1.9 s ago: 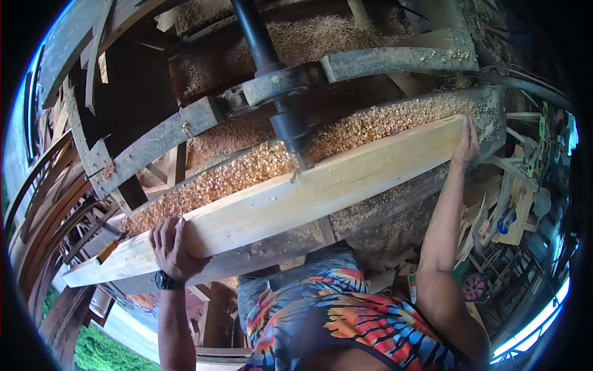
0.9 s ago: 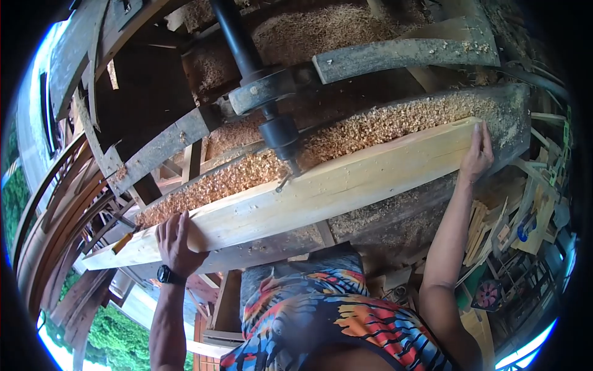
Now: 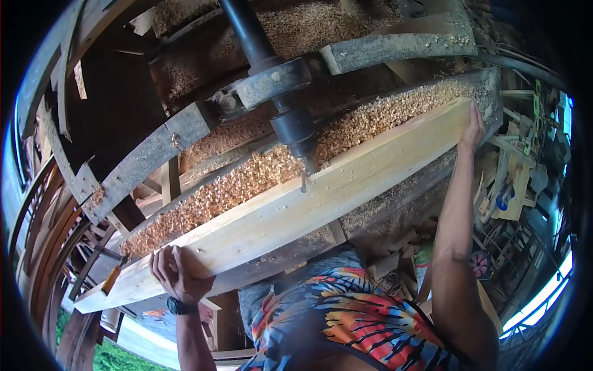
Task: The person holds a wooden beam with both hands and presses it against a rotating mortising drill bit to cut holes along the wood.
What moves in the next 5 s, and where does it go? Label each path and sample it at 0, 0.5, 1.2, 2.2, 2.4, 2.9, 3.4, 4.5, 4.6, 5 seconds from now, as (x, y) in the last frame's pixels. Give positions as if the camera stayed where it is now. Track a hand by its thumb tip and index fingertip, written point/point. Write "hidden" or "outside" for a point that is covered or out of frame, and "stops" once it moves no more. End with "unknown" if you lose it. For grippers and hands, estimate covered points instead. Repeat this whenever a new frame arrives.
long pale wooden beam: (287, 211) (290, 210) (291, 209) (304, 201) (294, 205) (291, 207) (298, 219) (293, 250) (293, 247) (311, 227)
left hand: (203, 264)/(177, 245) (183, 272)/(162, 242) (199, 268)/(178, 237) (202, 272)/(180, 235) (202, 269)/(180, 235) (188, 271)/(163, 244) (202, 277)/(172, 251) (201, 287)/(177, 264) (210, 286)/(186, 263) (267, 263)/(241, 236)
right hand: (474, 103)/(473, 98) (466, 105)/(468, 102) (467, 102)/(469, 103) (465, 102)/(468, 105) (466, 102)/(468, 106) (462, 104)/(465, 109) (462, 121)/(463, 123) (470, 144)/(480, 153) (470, 140)/(482, 150) (474, 125)/(486, 136)

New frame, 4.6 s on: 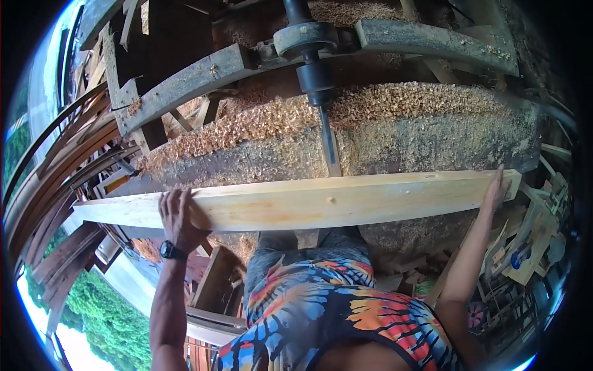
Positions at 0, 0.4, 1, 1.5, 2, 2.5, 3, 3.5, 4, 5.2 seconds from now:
long pale wooden beam: (292, 205) (317, 195) (320, 192) (320, 192) (321, 191) (319, 192) (320, 191) (317, 183) (314, 182) (320, 162)
left hand: (203, 222)/(189, 188) (263, 214)/(245, 173) (262, 212)/(243, 171) (255, 208)/(243, 168) (256, 208)/(243, 167) (259, 209)/(243, 167) (256, 205)/(243, 165) (251, 202)/(241, 160) (219, 184)/(187, 162) (205, 163)/(186, 156)
right hand: (499, 164)/(510, 182) (506, 152)/(517, 170) (505, 151)/(518, 163) (507, 149)/(519, 159) (507, 150)/(518, 159) (507, 150)/(518, 160) (507, 149)/(518, 160) (507, 141)/(519, 153) (448, 163)/(465, 140) (448, 141)/(465, 122)

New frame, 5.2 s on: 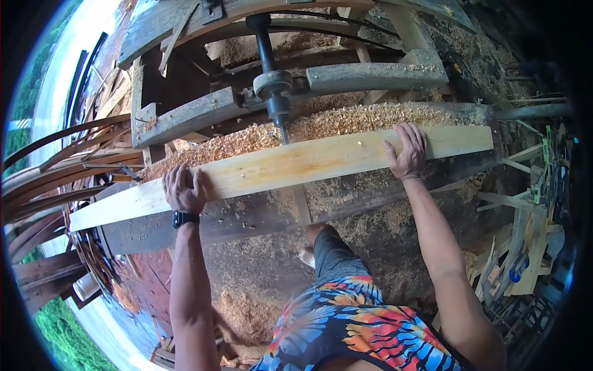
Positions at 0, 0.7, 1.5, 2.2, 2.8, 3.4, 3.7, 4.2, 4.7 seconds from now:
long pale wooden beam: (283, 166) (282, 163) (291, 193) (281, 187) (281, 185) (283, 182) (281, 178) (278, 169) (276, 164)
left hand: (197, 170)/(184, 164) (198, 165)/(187, 164) (216, 199)/(203, 192) (215, 195)/(203, 189) (215, 193)/(203, 187) (214, 191)/(200, 183) (213, 187)/(199, 179) (209, 179)/(193, 168) (209, 174)/(195, 165)
right hand: (385, 141)/(396, 124) (383, 140)/(396, 124) (399, 165)/(410, 145) (399, 158)/(409, 138) (400, 157)/(410, 138) (398, 151)/(408, 133) (398, 145)/(407, 126) (396, 132)/(404, 115) (396, 127)/(403, 110)

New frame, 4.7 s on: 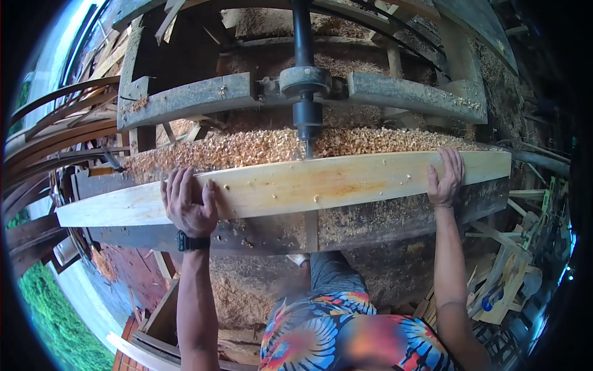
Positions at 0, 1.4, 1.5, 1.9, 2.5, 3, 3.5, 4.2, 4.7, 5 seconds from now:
long pale wooden beam: (293, 186) (293, 216) (292, 215) (290, 214) (287, 214) (286, 209) (283, 199) (287, 187) (295, 220) (292, 216)
left hand: (206, 182)/(190, 167) (206, 210)/(191, 194) (206, 209)/(190, 193) (206, 209)/(190, 190) (208, 205)/(189, 188) (203, 197)/(188, 180) (202, 186)/(187, 170) (201, 174)/(188, 163) (202, 206)/(190, 194) (200, 205)/(189, 191)
right hand: (431, 165)/(442, 147) (421, 205)/(436, 186) (421, 205)/(436, 186) (421, 205)/(436, 185) (421, 203)/(436, 183) (422, 198)/(437, 179) (425, 186)/(438, 168) (426, 172)/(438, 155) (417, 213)/(433, 195) (417, 211)/(432, 193)

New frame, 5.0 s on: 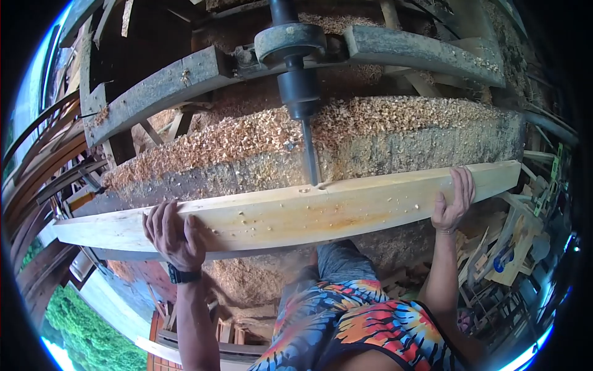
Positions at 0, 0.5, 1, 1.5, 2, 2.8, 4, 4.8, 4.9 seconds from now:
long pale wooden beam: (295, 216) (291, 212) (287, 211) (286, 203) (300, 188) (316, 205) (301, 180) (297, 206) (297, 200)
left hand: (188, 216)/(173, 202) (186, 214)/(170, 198) (184, 211)/(169, 194) (182, 203)/(167, 188) (176, 194)/(162, 178) (191, 208)/(162, 186) (182, 224)/(160, 174) (189, 235)/(170, 190) (186, 232)/(168, 185)
right hand: (438, 191)/(454, 168) (438, 187)/(454, 164) (438, 185)/(455, 161) (441, 176)/(456, 153) (443, 161)/(459, 138) (441, 180)/(457, 158) (442, 152)/(455, 128) (438, 186)/(454, 163) (440, 177)/(456, 154)

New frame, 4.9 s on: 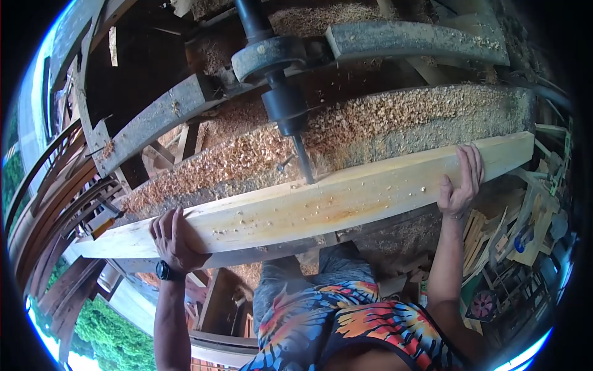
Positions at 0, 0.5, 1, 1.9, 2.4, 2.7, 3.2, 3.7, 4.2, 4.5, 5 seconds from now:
long pale wooden beam: (298, 211) (299, 207) (291, 191) (299, 213) (302, 191) (303, 224) (292, 192) (295, 203) (301, 225) (294, 212) (301, 206)
left hand: (203, 244)/(179, 206) (203, 243)/(178, 203) (200, 233)/(173, 192) (210, 244)/(185, 207) (202, 234)/(174, 191) (208, 248)/(187, 213) (198, 233)/(170, 190) (205, 238)/(179, 199) (211, 247)/(190, 212) (209, 242)/(185, 204) (207, 239)/(183, 200)
right hand: (444, 173)/(461, 146) (444, 170)/(460, 145) (446, 142)/(460, 117) (447, 175)/(463, 151) (446, 140)/(460, 117) (442, 188)/(460, 166) (446, 143)/(459, 119) (449, 163)/(464, 141) (447, 191)/(462, 168) (450, 177)/(464, 153) (452, 167)/(465, 144)

